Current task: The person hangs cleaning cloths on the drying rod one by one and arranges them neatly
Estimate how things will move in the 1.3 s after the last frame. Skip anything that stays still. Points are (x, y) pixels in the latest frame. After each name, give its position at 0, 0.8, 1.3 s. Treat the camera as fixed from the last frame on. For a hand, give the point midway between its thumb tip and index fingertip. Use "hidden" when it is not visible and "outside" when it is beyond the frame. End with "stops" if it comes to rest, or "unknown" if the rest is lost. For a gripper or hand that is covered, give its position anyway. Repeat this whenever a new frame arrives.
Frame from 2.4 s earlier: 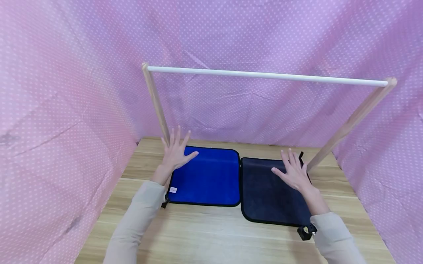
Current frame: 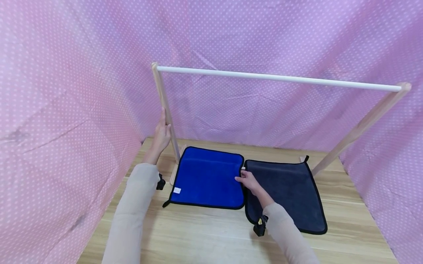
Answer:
blue cleaning cloth: (209, 178) (213, 175) (224, 165)
right hand: (235, 179) (227, 156) (232, 141)

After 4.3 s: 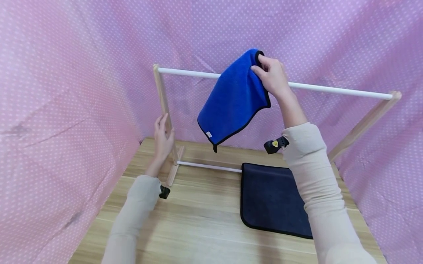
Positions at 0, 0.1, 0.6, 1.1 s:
left hand: (167, 121) (172, 123) (195, 127) (195, 120)

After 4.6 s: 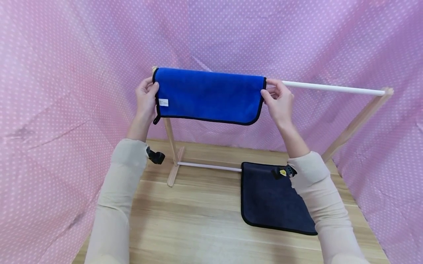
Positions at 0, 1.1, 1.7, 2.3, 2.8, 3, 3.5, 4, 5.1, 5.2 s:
left hand: (156, 79) (158, 107) (160, 129) (168, 133) stops
right hand: (264, 84) (258, 112) (265, 130) (267, 148) (262, 165) (265, 170) (281, 179) (294, 187) (308, 195) (308, 196)

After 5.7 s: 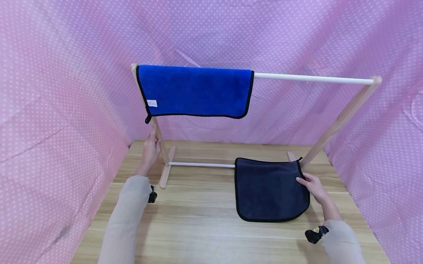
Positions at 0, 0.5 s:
right hand: (296, 180) (292, 162)

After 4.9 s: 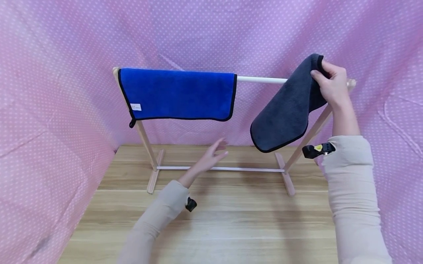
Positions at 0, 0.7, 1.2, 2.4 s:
left hand: (225, 145) (246, 140) (252, 131) unknown

